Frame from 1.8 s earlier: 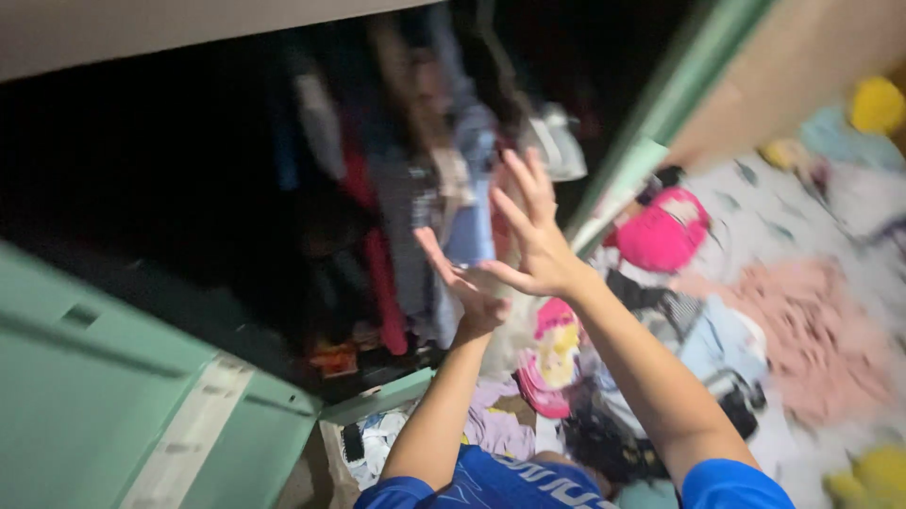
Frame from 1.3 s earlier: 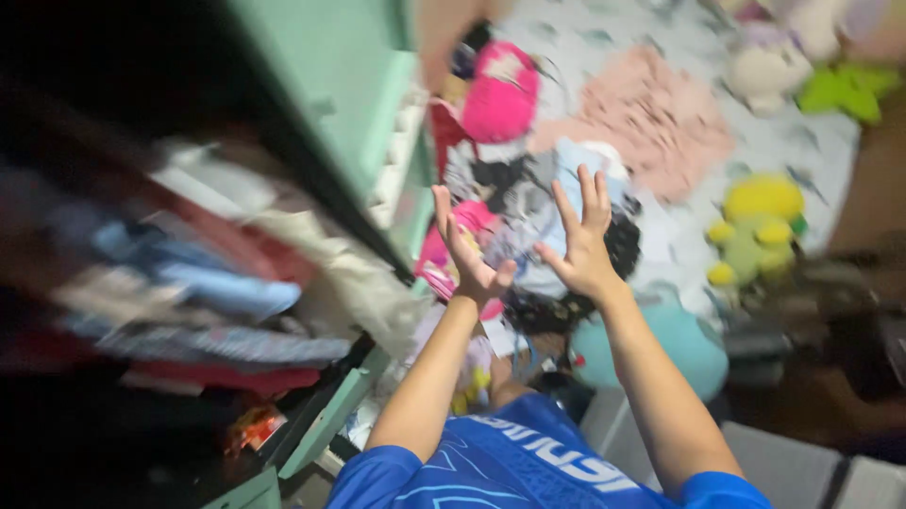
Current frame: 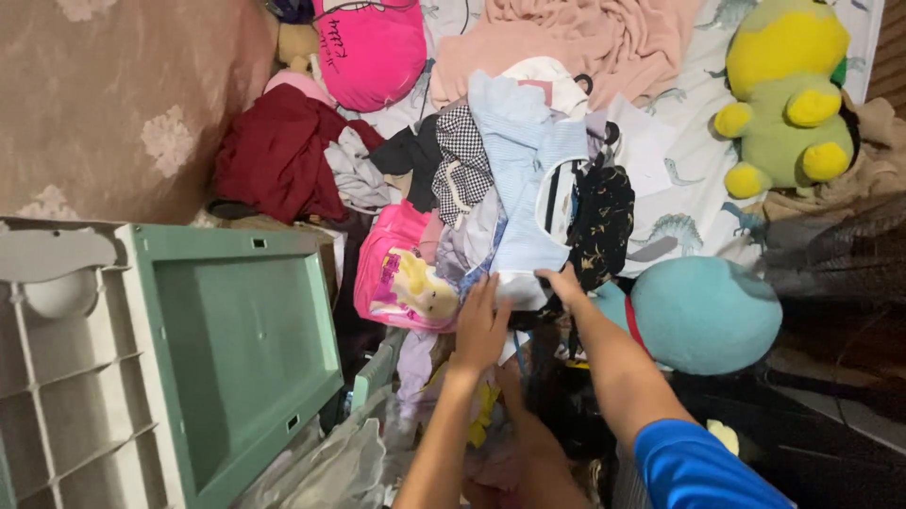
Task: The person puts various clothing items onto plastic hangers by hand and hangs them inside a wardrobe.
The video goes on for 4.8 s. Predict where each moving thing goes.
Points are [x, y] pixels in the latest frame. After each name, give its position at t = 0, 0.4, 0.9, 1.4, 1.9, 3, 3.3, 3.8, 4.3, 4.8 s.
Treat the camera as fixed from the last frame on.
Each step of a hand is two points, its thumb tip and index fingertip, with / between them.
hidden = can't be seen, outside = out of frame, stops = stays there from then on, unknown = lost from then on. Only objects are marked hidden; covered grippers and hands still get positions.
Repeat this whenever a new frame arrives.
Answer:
light blue ribbed tank top: [521, 184] [519, 173] [498, 189] [437, 376] outside outside outside outside outside outside
black plastic hanger: [563, 195] [560, 171] [530, 126] outside [494, 122] outside outside outside outside outside
left hand: [506, 301]/[494, 275] [481, 322]/[479, 308] [423, 321]/[417, 297] [157, 437]/[70, 413] unknown
right hand: [536, 267]/[551, 258] [531, 228]/[536, 218] [589, 221]/[586, 171] [781, 181]/[794, 120] outside unknown

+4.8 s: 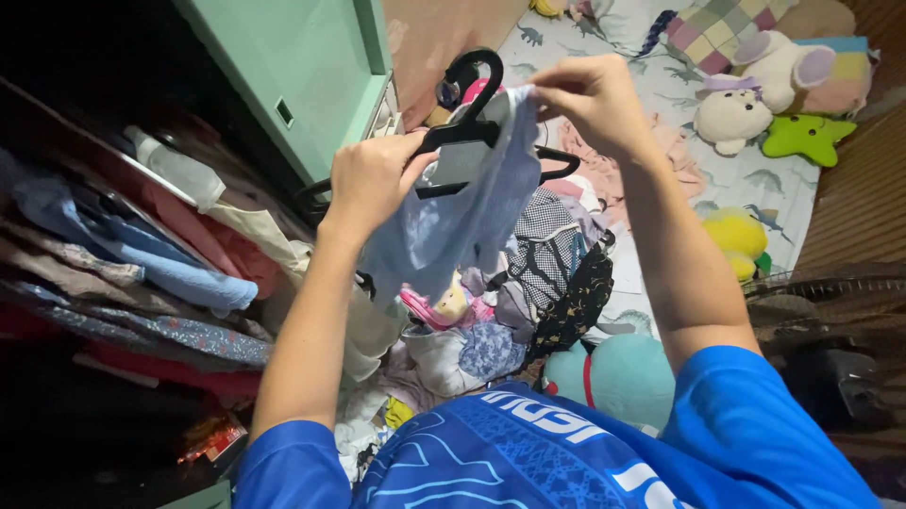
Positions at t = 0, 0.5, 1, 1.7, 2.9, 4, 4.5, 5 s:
light blue ribbed tank top: [456, 219] [448, 233] [462, 233] [463, 214] [437, 236] [160, 397] [38, 395] outside
black plastic hanger: [460, 134] [445, 118] [461, 137] [460, 105] [423, 150] outside outside outside
left hand: [436, 155]/[426, 136] [412, 145]/[398, 129] [439, 158]/[431, 138] [429, 136]/[415, 119] [390, 178]/[371, 157] [16, 488]/outside outside outside
right hand: [535, 99]/[525, 89] [542, 128]/[527, 104] [518, 115]/[515, 110] [560, 126]/[568, 112] [537, 165]/[529, 149] [191, 341]/[156, 326] outside outside

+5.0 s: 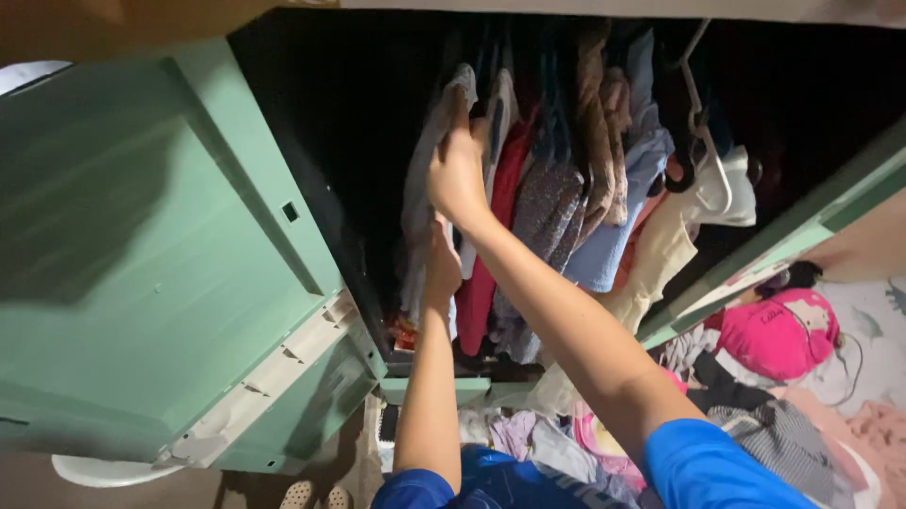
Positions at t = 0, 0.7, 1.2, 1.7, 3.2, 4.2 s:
light blue ribbed tank top: [425, 198] [497, 306] stops
blue floral camisole with pale lining: [569, 452] [569, 452] [569, 452] [569, 452] [658, 462] [858, 484]
left hand: [438, 219]/[443, 197] [559, 341]/[529, 289] [668, 436]/[672, 376] [698, 491]/[710, 441] [644, 497]/[660, 446] outside
right hand: [445, 143]/[461, 83] [518, 257]/[500, 214] [686, 462]/[700, 433] outside outside/[719, 492] [781, 505]/outside

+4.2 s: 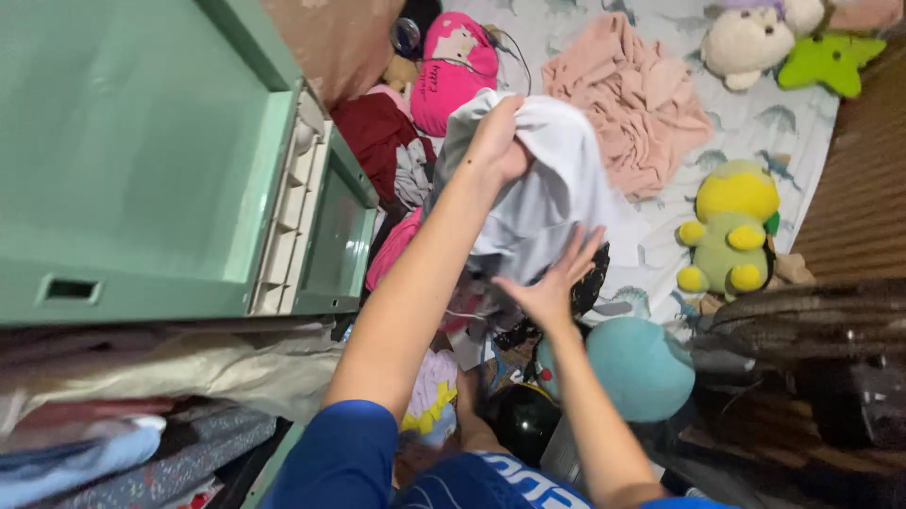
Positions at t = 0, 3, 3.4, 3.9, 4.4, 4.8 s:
blue floral camisole with pale lining: [527, 184] [422, 250] [466, 371] [428, 406] [326, 433] [310, 421]
right hand: [498, 278]/[589, 230] [655, 210]/[650, 155] [667, 236]/[657, 164] [416, 298]/[389, 253] [114, 206]/[38, 198] outside

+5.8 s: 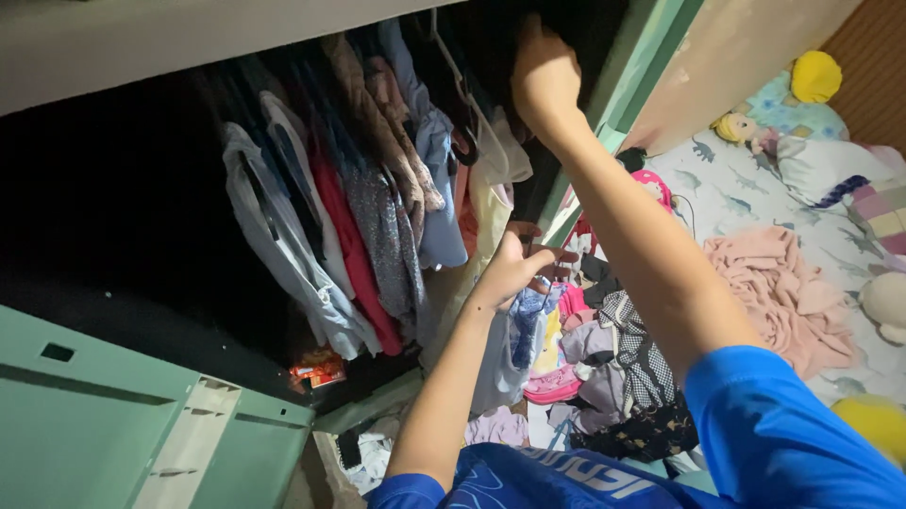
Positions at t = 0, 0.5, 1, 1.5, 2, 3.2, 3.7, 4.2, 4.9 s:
blue floral camisole with pale lining: [517, 339] [521, 358] [627, 346] [678, 362] [669, 378] [685, 382] [656, 360] [632, 349] [649, 380]
teal plastic hanger: [535, 35] [632, 159] [821, 324] [839, 289] outside [720, 289] [722, 278] [736, 245] [752, 215]
left hand: [551, 251]/[539, 231] [566, 244]/[568, 228] [712, 235]/[716, 227] [742, 273]/[750, 253] [754, 281]/[754, 260] [635, 273]/[634, 258] [650, 260]/[652, 245] [677, 207]/[676, 206] [457, 163]/[449, 144]
right hand: [530, 51]/[529, 34] [681, 208]/[686, 195] [898, 397]/[905, 399] outside [689, 321]/[700, 307] [835, 393]/[850, 344] [775, 339]/[793, 316] [774, 332]/[794, 290] [846, 309]/[871, 274]

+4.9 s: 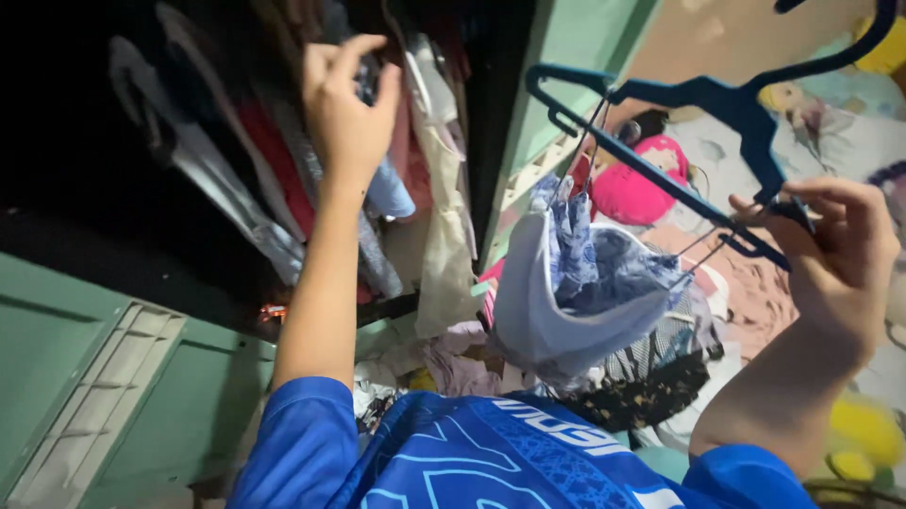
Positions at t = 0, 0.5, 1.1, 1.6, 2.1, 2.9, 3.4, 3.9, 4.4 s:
blue floral camisole with pale lining: [580, 297] [508, 306] [496, 297] [512, 274] [512, 266] [478, 276] [488, 256] [492, 232] [484, 190]
teal plastic hanger: [694, 127] [577, 153] [570, 117] [584, 111] [576, 101] [543, 102] [512, 58] outside hidden
cream dress: [446, 212] [446, 212] [446, 212] [446, 212] [439, 234] [367, 305] [343, 235] stops
sky blue blouse: [385, 184] [385, 184] [342, 116] [387, 184] [345, 195] [259, 217] [266, 151] stops
gray-blue small-flowered garment: [304, 177] [304, 177] [304, 177] [304, 177] [304, 177] [227, 244] [241, 245] stops
beige patterned garment: [407, 122] [407, 122] [252, 49] [276, 45] [302, 64] [192, 132] [195, 88] stops
lilac garment: hidden hidden hidden hidden [448, 140] [371, 163] [394, 86] stops
left hand: [390, 67]/[378, 43] [389, 79]/[362, 41] [417, 65]/[362, 54] [421, 79]/[396, 71] [411, 75]/[413, 49] [274, 120]/[276, 103] [521, 258]/[450, 225] [471, 164]/[470, 157] [482, 160]/[440, 124]
right hand: [772, 225]/[798, 187] [666, 238]/[661, 182] [655, 201]/[650, 150] [658, 192]/[661, 140] [647, 187]/[647, 134] [609, 178]/[606, 128] [575, 156]/[565, 105] [512, 24]/outside outside

